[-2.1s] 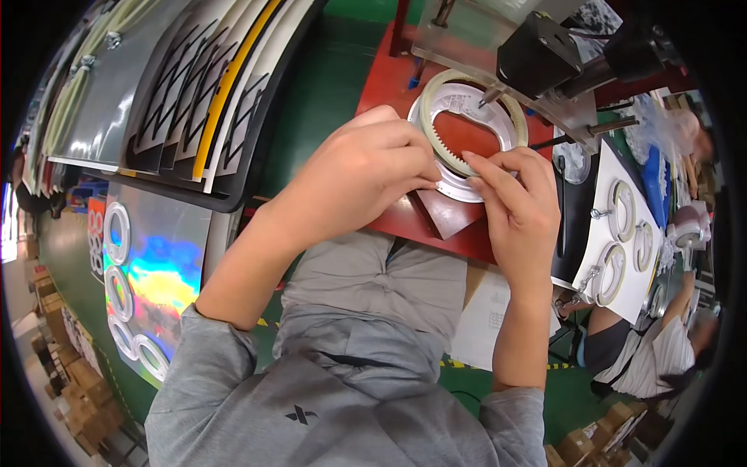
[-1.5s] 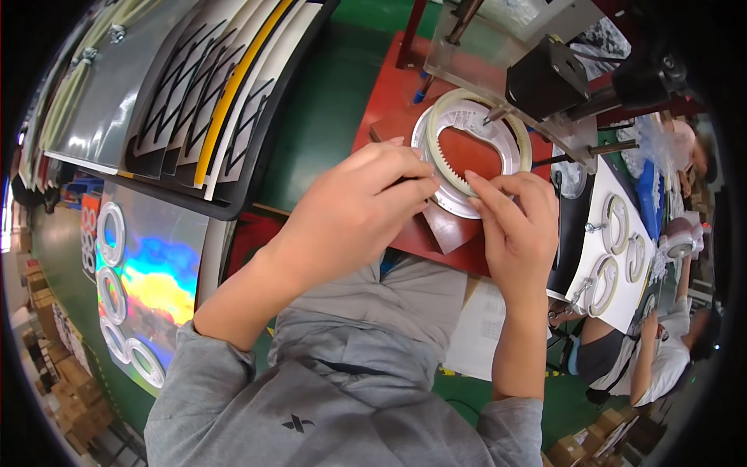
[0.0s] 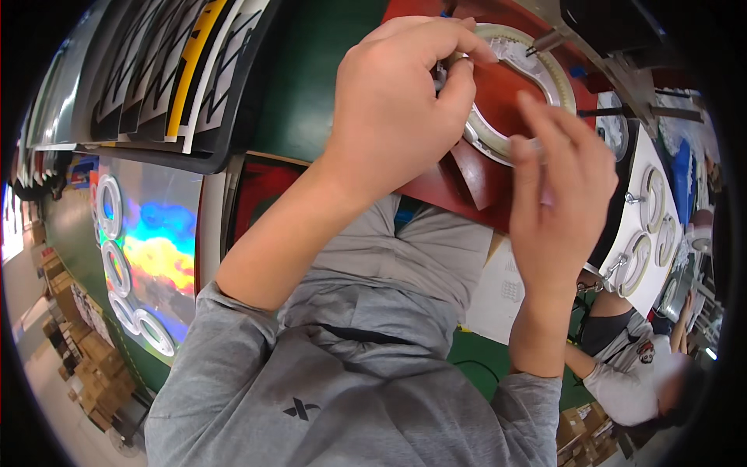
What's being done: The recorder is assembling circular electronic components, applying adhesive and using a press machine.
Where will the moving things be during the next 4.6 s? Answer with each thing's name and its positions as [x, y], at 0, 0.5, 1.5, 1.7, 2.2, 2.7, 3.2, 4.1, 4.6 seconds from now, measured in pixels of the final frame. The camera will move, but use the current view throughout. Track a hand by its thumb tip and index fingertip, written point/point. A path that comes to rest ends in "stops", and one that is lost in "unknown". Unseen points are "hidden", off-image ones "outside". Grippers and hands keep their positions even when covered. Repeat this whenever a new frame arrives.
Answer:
beige toothed ring with metal clip: [509, 93] [507, 89] [543, 102] [637, 284] hidden [659, 314] [647, 282] [678, 359] [678, 359]
white plastic ring housing: [504, 98] [505, 94] [525, 95] [580, 206] [644, 382] [655, 308] [644, 279] [678, 359] [678, 359]
white plastic ring housing: [109, 207] [109, 207] [109, 207] [109, 207] [109, 207] [109, 207] [109, 207] [109, 207] [116, 183]
press head with clear plate and black motor: [607, 21] [607, 21] outside hidden hidden hidden hidden hidden hidden
left hand: [462, 60]/[480, 54] [460, 61]/[472, 46] [468, 71]/[440, 55] [471, 174]/[470, 136] [450, 297]/[470, 243] [468, 336]/[464, 334] [466, 342]/[460, 338] [256, 177]/[257, 176] [133, 191]/[116, 177]
right hand: [519, 138]/[529, 99] [513, 75]/[538, 43] unknown

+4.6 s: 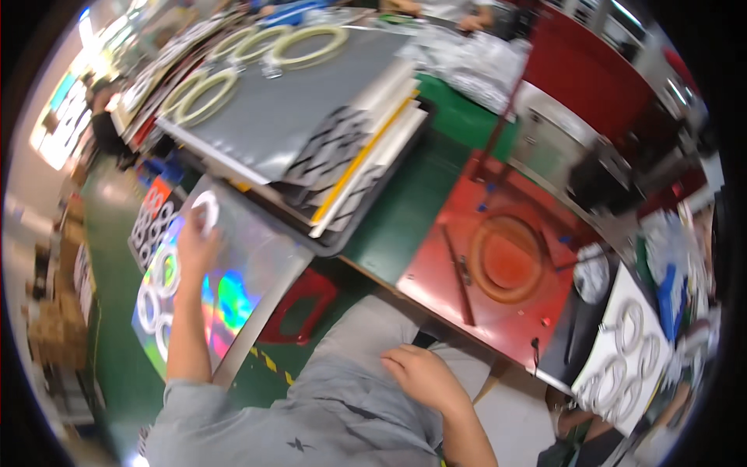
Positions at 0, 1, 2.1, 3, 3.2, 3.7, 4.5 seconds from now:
white plastic ring housing: [203, 215] [515, 255] [506, 254] stops
beige toothed ring with metal clip: [308, 46] [308, 46] [273, 68] [484, 347] [485, 356] [504, 359] [467, 333]
black adhesive brush: [573, 327] [573, 327] [573, 327] [573, 327] [573, 327] [573, 327] [593, 298]
left hand: [212, 230]/[201, 209] [464, 270]/[502, 254] [254, 61]/[260, 53] [421, 336]/[441, 316] [423, 345]/[443, 325] [447, 354]/[470, 326] [430, 324]/[447, 302]
right hand: [385, 363]/[384, 359] [391, 364]/[388, 358] [360, 358]/[359, 355] [522, 360]/[516, 351] [507, 373]/[519, 362] [555, 386]/[540, 361] [591, 313]/[594, 316]

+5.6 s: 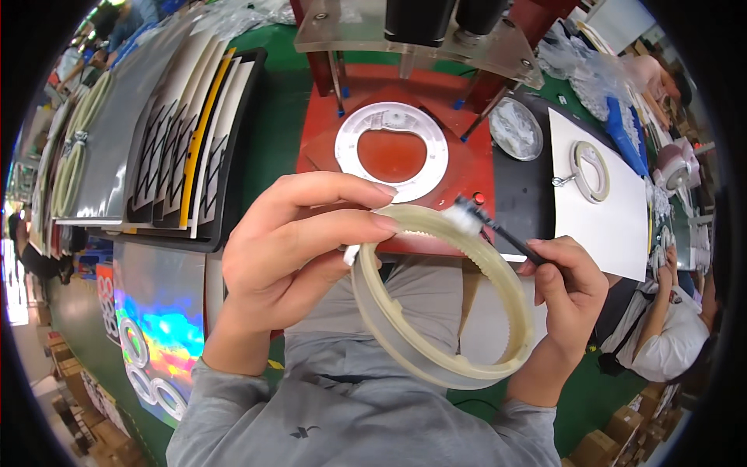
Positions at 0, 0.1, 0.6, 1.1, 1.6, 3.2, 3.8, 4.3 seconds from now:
beige toothed ring with metal clip: [441, 297] [439, 298] [396, 291] [420, 323] [393, 311] [392, 132] [397, 128] [381, 145]
black adhesive brush: [514, 242] [494, 245] [476, 251] [493, 344] [520, 189] stops
press head with clear plate and black motor: [418, 23] [418, 23] [418, 23] [418, 23] [418, 23] [418, 23] [459, 14] hidden
left hand: [356, 249]/[379, 220] [354, 250]/[375, 221] [319, 261]/[331, 230] [376, 322]/[398, 318] [319, 274]/[334, 253] [350, 163]/[341, 159] [388, 152]/[385, 127] [393, 178]/[379, 140]
right hand: [537, 264]/[532, 243] [524, 266]/[522, 243] [541, 294]/[529, 249] [570, 313]/[559, 303] [541, 220]/[541, 204] [397, 177]/[404, 163] [632, 48]/[626, 35] unknown

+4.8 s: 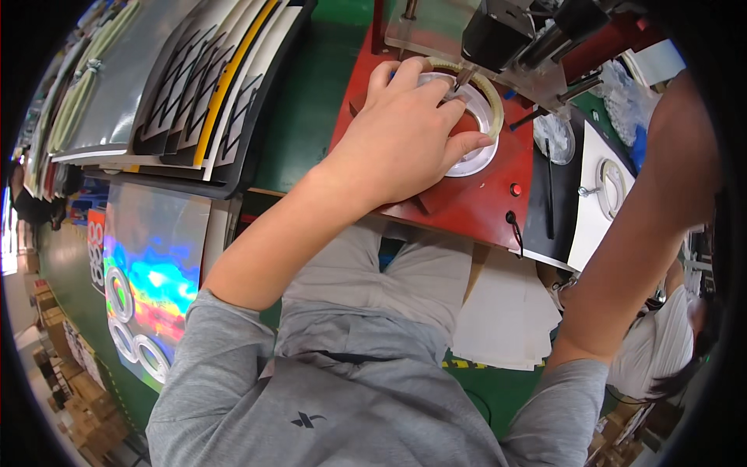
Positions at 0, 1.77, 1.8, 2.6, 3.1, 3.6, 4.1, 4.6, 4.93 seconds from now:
beige toothed ring with metal clip: [455, 105] [465, 111] [465, 111] [469, 115] [467, 115] [469, 117] [463, 129] stops
press head with clear plate and black motor: [497, 35] [506, 49] stops
left hand: [493, 146]/[482, 110] [363, 129]/[362, 109] [378, 134]/[380, 114] [418, 161]/[423, 152] [419, 166]/[423, 155] [409, 180]/[426, 157] [397, 175]/[418, 151] [427, 119]/[422, 95] [423, 115]/[433, 100]

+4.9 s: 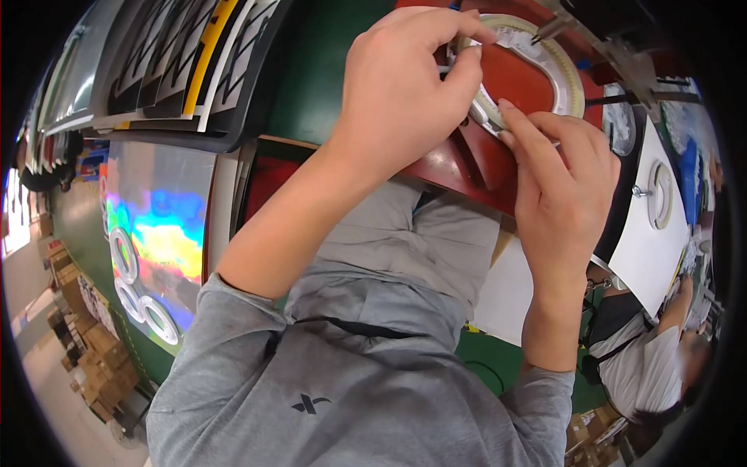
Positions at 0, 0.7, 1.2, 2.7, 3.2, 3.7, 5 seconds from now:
white plastic ring housing: [514, 84] [505, 87] [506, 88] [508, 78] [512, 78] [538, 261] [655, 193]
beige toothed ring with metal clip: [517, 79] [506, 81] [506, 83] [510, 79] [514, 78] [546, 276] [655, 193]
press head with clear plate and black motor: [613, 21] [613, 21] [613, 21] [613, 21] outside hidden hidden
left hand: [470, 56]/[482, 40] [467, 52]/[479, 44] [471, 50]/[482, 39] [462, 53]/[439, 23] [459, 51]/[444, 51] [424, 277]/[448, 233] [430, 262]/[425, 255]
right hand: [511, 146]/[506, 117] [517, 79]/[544, 47] [524, 81]/[554, 51] unknown

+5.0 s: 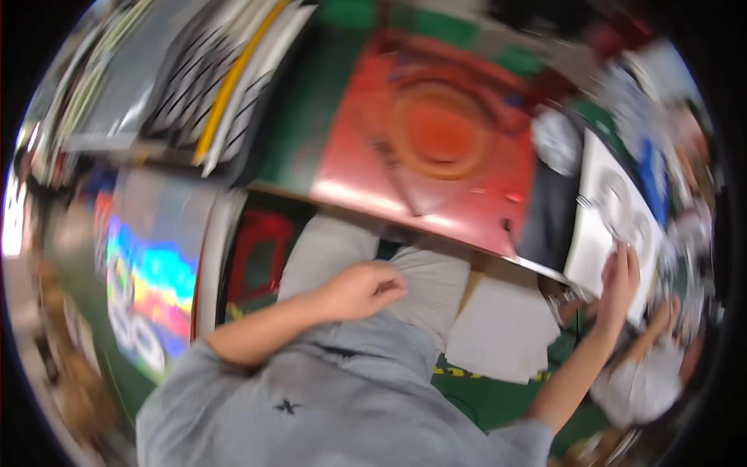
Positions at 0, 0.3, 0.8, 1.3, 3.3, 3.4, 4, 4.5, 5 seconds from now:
white plastic ring housing: [619, 210] [643, 251] stops
beige toothed ring with metal clip: [619, 210] [643, 251] stops
white plastic ring housing: [119, 280] [119, 280] [124, 265] [183, 256] [449, 131] stops
beige toothed ring with metal clip: hidden hidden hidden hidden [291, 254] [297, 255] [363, 269] [413, 269] [436, 262]
left hand: [401, 297]/[397, 291] [325, 251]/[321, 249] [144, 263]/[129, 253] [205, 233]/[216, 190] [305, 245]/[281, 262] [312, 240]/[296, 262] [331, 233]/[325, 251] [349, 250]/[368, 244] [368, 266]/[383, 241]
right hand: [622, 244]/[612, 241] [417, 304]/[415, 312] [347, 283]/[347, 287] [358, 285]/[354, 290] [307, 314]/[308, 303] [308, 311]/[309, 297] [392, 287]/[383, 315] [495, 255]/[449, 298] [514, 246]/[478, 257]

